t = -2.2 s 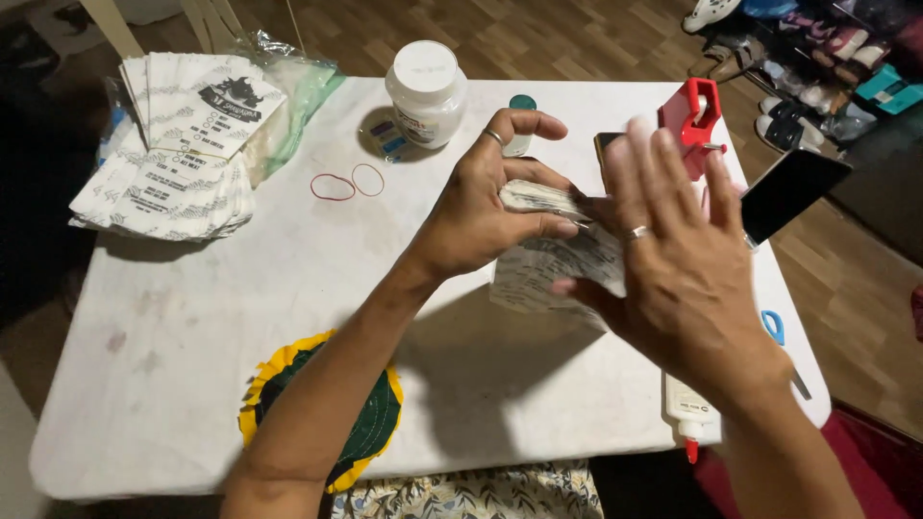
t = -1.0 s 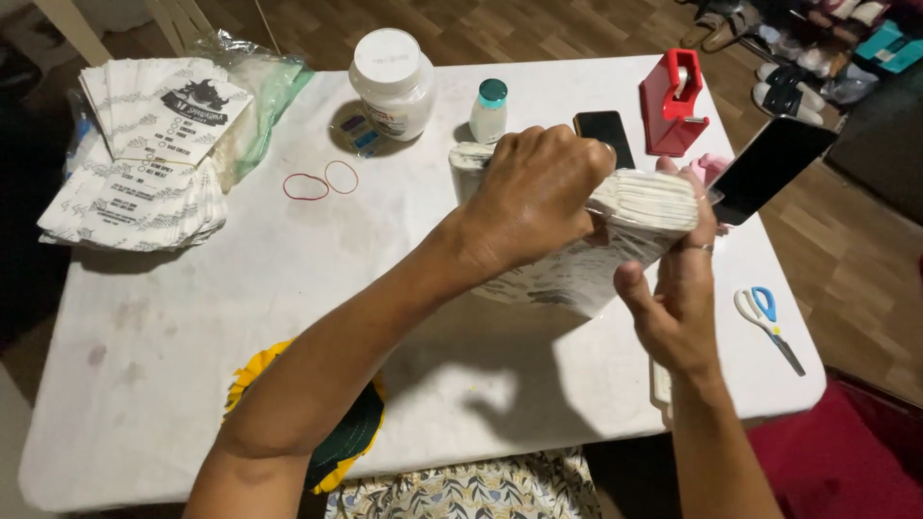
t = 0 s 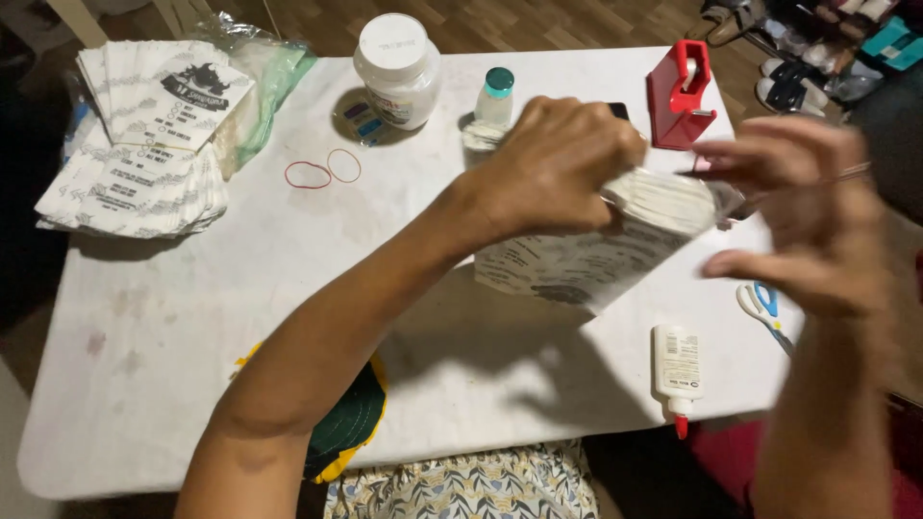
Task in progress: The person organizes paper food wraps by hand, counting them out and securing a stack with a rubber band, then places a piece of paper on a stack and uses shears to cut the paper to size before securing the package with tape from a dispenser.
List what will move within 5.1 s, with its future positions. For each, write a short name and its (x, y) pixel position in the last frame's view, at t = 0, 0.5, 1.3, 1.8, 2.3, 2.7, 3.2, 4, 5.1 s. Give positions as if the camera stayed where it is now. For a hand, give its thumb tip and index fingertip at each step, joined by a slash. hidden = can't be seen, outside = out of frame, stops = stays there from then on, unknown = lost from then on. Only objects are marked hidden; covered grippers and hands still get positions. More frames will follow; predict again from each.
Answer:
plastic-wrapped pack of printed paper wraps: (591, 238) (519, 228) (482, 277) (482, 273) (474, 280) (518, 231) (466, 299) (468, 287) (494, 230)
left hand: (620, 214)/(608, 189) (507, 152)/(482, 143) (449, 212)/(422, 200) (453, 212)/(413, 198) (416, 225)/(421, 204) (393, 167)/(417, 228) (406, 239)/(376, 259) (421, 220)/(392, 233) (487, 233)/(508, 109)
right hand: (709, 290)/(759, 131) (615, 286)/(612, 249) (499, 345)/(498, 274) (489, 395)/(505, 338) (586, 341)/(602, 308) (619, 288)/(643, 256) (625, 295)/(625, 286) (567, 316)/(561, 289) (488, 266)/(526, 156)

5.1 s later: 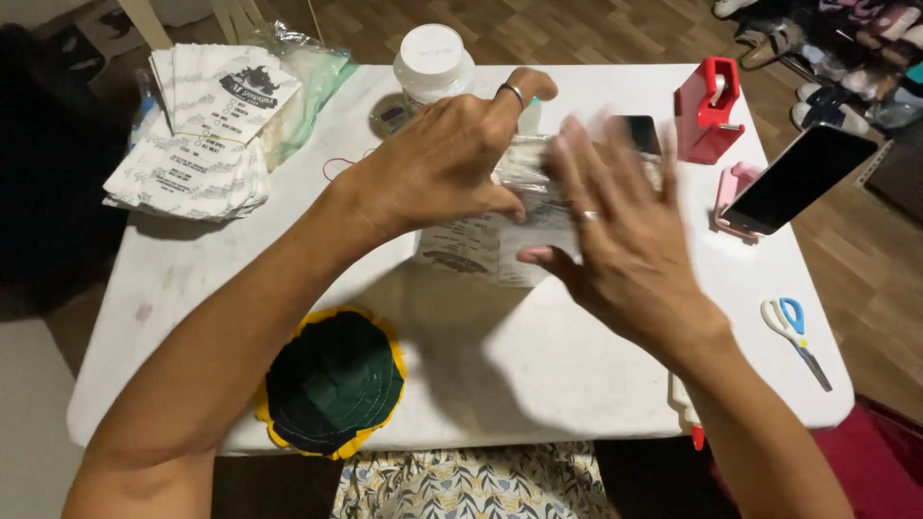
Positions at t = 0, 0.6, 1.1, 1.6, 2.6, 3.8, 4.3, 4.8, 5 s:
plastic-wrapped pack of printed paper wraps: (522, 216) (529, 219) (552, 245) (604, 243) (586, 247) (632, 251) (577, 307) (598, 238) (610, 210)
left hand: (514, 220)/(542, 100) (554, 161)/(592, 98) (598, 196)/(550, 206) (580, 224)/(606, 176) (608, 255)/(596, 190) (613, 280)/(658, 177) (416, 22)/(402, 51) (535, 439)/(538, 392) (670, 362)/(602, 295)
right hand: (515, 250)/(557, 142) (578, 160)/(589, 131) (502, 339)/(570, 237) (695, 252)/(695, 239) (698, 242)/(700, 221) (679, 239)/(692, 228) (648, 232)/(661, 237) (687, 164)/(695, 167) (676, 140)/(688, 141)

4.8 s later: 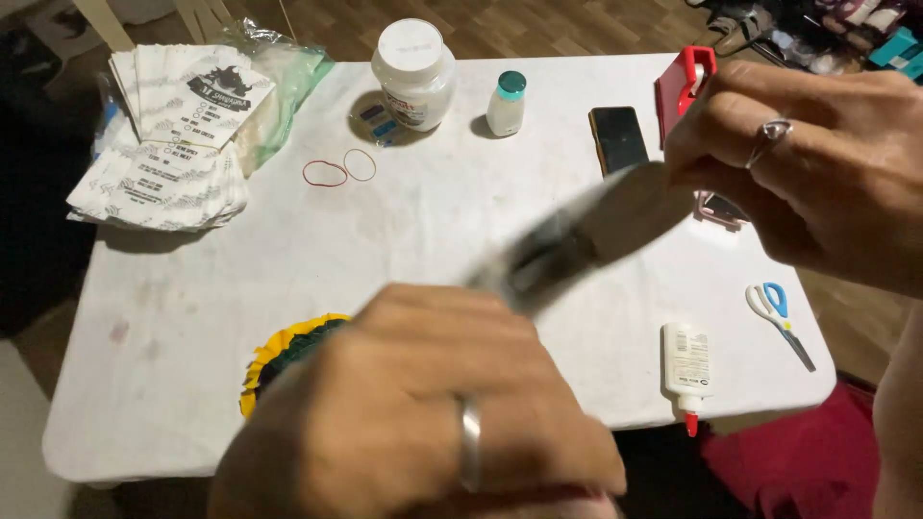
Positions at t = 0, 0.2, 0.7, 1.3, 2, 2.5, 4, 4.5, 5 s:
plastic-wrapped pack of printed paper wraps: (584, 238) (595, 209) (593, 230) (574, 220) (534, 201) (522, 222) (525, 245) (532, 235) (497, 196)
red tape dispenser: (684, 87) (684, 87) (684, 87) (684, 87) (684, 87) (673, 16) (561, 77) (544, 85) (544, 85)
left hand: (533, 474)/(532, 414) (664, 367)/(591, 299) (599, 235)/(585, 172) (522, 216)/(512, 184) (439, 214)/(428, 189) (407, 240)/(408, 226) (414, 265)/(406, 280) (419, 252)/(413, 264) (421, 229)/(410, 199)
right hand: (671, 161)/(679, 163) (659, 137)/(671, 137) (598, 152)/(601, 146) (550, 164)/(528, 164) (709, 110)/(714, 107) (678, 98)/(717, 96) (601, 128)/(606, 143) (595, 164)/(596, 173) (616, 156)/(628, 152)

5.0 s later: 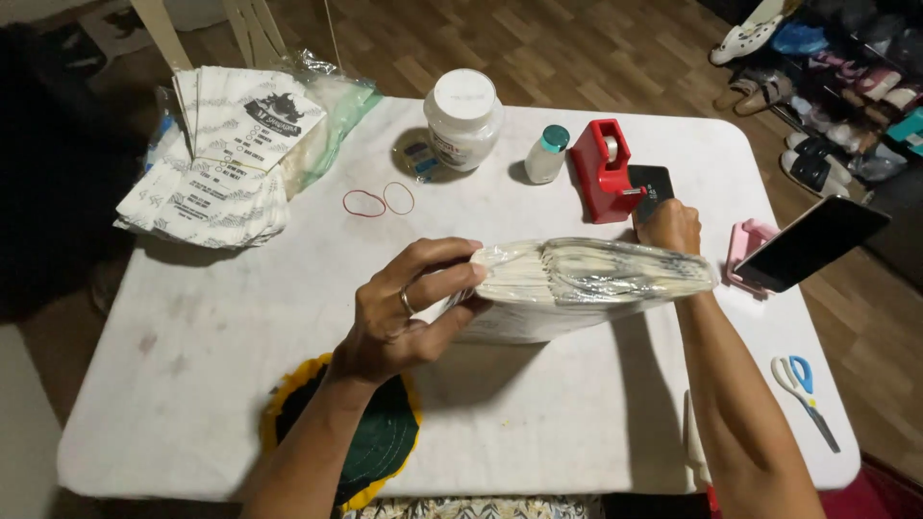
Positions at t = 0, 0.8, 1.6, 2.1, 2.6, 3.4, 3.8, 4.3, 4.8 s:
plastic-wrapped pack of printed paper wraps: (570, 285) (486, 324) (509, 323) (538, 361) (582, 342) (578, 307) (599, 296) (614, 294) (606, 290)
left hand: (486, 305)/(486, 281) (419, 279)/(462, 257) (466, 299)/(455, 278) (479, 369)/(475, 353) (491, 355)/(478, 315) (548, 299)/(539, 267) (549, 285)/(545, 265) (535, 285)/(553, 261) (536, 268)/(541, 258)
right hand: (648, 221)/(660, 219) (545, 271)/(515, 267) (527, 237)/(483, 230) (488, 295)/(465, 275) (489, 315)/(468, 305) (617, 271)/(593, 236) (642, 206)/(642, 206) (632, 194)/(633, 192) (635, 232)/(641, 240)

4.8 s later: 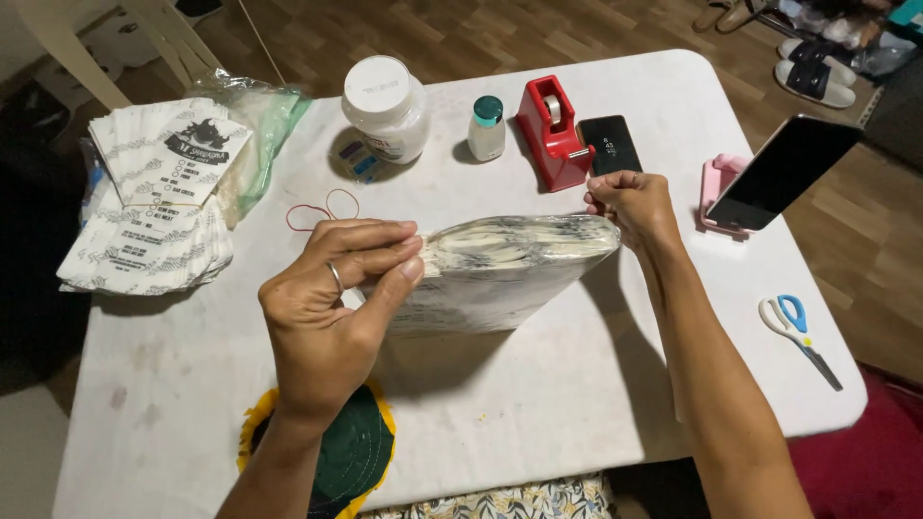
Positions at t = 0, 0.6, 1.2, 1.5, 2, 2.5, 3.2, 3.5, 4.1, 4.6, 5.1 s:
plastic-wrapped pack of printed paper wraps: (498, 270) (482, 275) (409, 310) (430, 301) (441, 302) (439, 322) (495, 288) (429, 296) (442, 292) (469, 278) (470, 275)
left hand: (418, 259)/(418, 248) (417, 260)/(411, 251) (372, 317)/(392, 220) (438, 314)/(381, 209) (403, 271)/(397, 263) (406, 324)/(384, 313) (403, 325)/(362, 285) (394, 321)/(357, 241) (388, 299)/(375, 265) (387, 299)/(368, 263) (381, 277)/(370, 252)
right hand: (587, 184)/(594, 191) (631, 165)/(636, 164) (457, 224)/(398, 221) (438, 227)/(422, 226) (483, 197)/(414, 223) (416, 235)/(385, 217) (454, 271)/(432, 260) (464, 261)/(426, 222) (587, 118)/(589, 122) (575, 134)/(585, 150) (590, 178)/(590, 173)

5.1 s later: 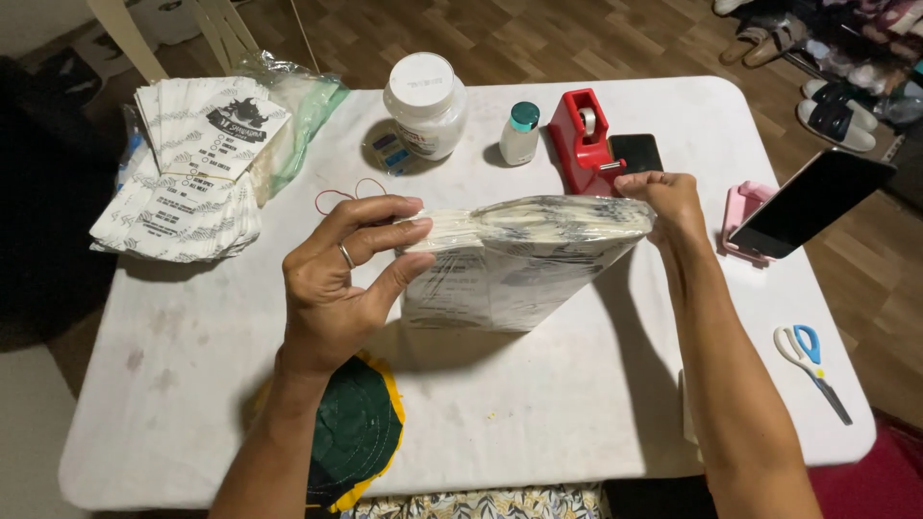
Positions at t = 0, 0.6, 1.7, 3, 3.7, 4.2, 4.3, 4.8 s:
plastic-wrapped pack of printed paper wraps: (516, 259) (510, 268) (448, 287) (491, 291) (524, 269) (518, 264) (517, 261) (545, 248)
left hand: (429, 254)/(422, 228) (430, 257)/(420, 224) (396, 259)/(367, 175) (426, 297)/(424, 228) (499, 257)/(492, 185) (495, 254)/(494, 185) (492, 259)/(488, 203) (503, 245)/(491, 240)
right hand: (619, 189)/(620, 183) (655, 178)/(657, 179) (450, 211)/(430, 203) (507, 194)/(503, 208) (567, 281)/(536, 156) (554, 260)/(541, 181) (572, 239)/(560, 208) (621, 125)/(619, 137)

